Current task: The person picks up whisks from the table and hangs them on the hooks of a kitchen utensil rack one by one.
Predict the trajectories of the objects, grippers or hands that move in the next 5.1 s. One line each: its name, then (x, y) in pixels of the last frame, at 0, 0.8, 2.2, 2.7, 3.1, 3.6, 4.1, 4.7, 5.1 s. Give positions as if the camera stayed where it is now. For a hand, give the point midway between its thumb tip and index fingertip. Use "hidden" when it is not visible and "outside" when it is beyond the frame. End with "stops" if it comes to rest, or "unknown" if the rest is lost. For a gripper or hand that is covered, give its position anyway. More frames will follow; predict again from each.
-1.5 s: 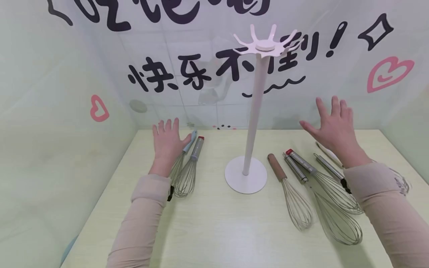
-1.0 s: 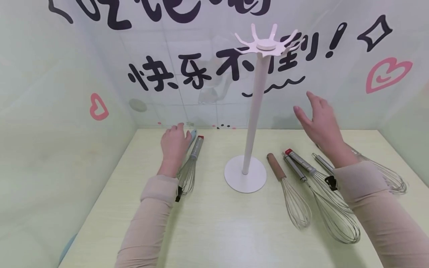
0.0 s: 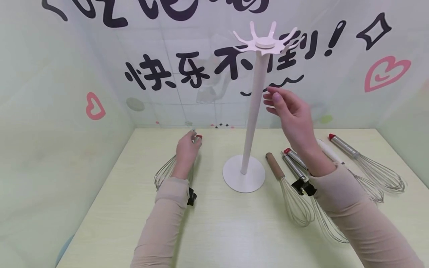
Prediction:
steel whisk with red tip: (194, 162) (194, 162) (194, 157) (196, 156) (198, 150) (201, 145) (203, 138) (210, 124) (215, 114)
left hand: (192, 136) (191, 140) (189, 148) (191, 147) (195, 142) (197, 136) (197, 127) (201, 109) (205, 101)
right hand: (263, 92) (246, 103) stops

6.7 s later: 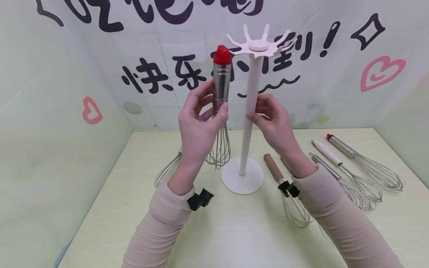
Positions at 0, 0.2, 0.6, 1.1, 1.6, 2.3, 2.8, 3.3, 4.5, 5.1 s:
steel whisk with red tip: (219, 109) (220, 111) (223, 110) (225, 109) (227, 110) (228, 110) (228, 110) (233, 111) stops
left hand: (214, 93) (217, 93) (219, 93) (220, 96) (220, 99) (221, 104) (220, 106) (221, 108) (204, 113) (197, 122)
right hand: (243, 107) (243, 107) (243, 107) (243, 107) (243, 108) (243, 108) (243, 110) (242, 110) (244, 96) (244, 96)

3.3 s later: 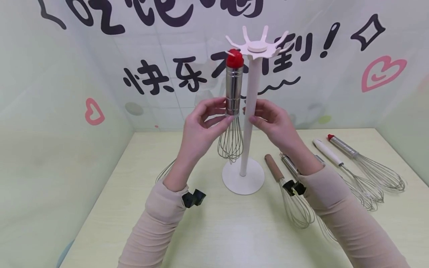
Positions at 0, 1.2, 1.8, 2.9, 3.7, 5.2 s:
whisk with light blue handle: (168, 168) (168, 168) (168, 168) (168, 168) (168, 168) (183, 155)
left hand: (221, 109) (204, 114) (197, 123) (182, 134) (176, 141) (177, 150)
right hand: (242, 111) (244, 97) stops

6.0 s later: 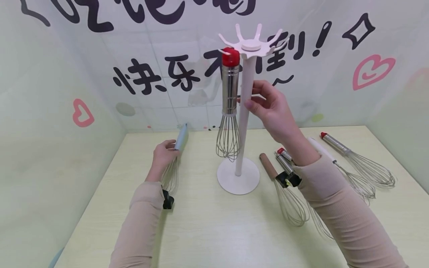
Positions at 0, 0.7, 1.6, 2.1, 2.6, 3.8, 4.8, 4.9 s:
whisk with light blue handle: (176, 154) (180, 143) (185, 128) (183, 122) (185, 119) stops
white utensil rack with hooks: (244, 113) (244, 113) (241, 114) (238, 113) (236, 113) stops
left hand: (171, 146) (175, 134) (179, 119) (177, 114) (179, 111) stops
right hand: (239, 96) (238, 96) (235, 95) (231, 93) (230, 94) (226, 96) (227, 93) (227, 92)

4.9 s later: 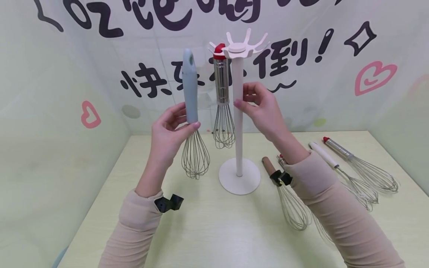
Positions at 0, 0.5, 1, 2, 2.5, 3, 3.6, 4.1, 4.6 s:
whisk with light blue handle: (192, 119) (191, 119) (187, 117) (194, 111) (198, 111) (202, 112) (207, 113) stops
left hand: (187, 114) (187, 113) (183, 110) (190, 104) (194, 104) (197, 107) (200, 111) (202, 113) (203, 113)

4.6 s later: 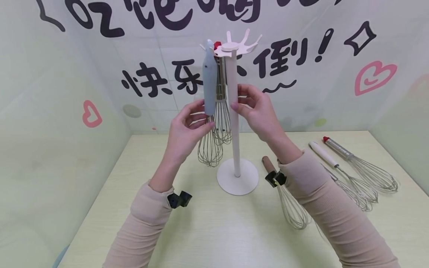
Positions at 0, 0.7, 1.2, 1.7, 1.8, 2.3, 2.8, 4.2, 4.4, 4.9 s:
left hand: (203, 112) (195, 80) (198, 59) (206, 49) stops
right hand: (226, 97) (229, 99) (242, 105) (258, 115) (262, 117) (273, 128) (272, 148) (268, 174) (268, 174) (268, 168)

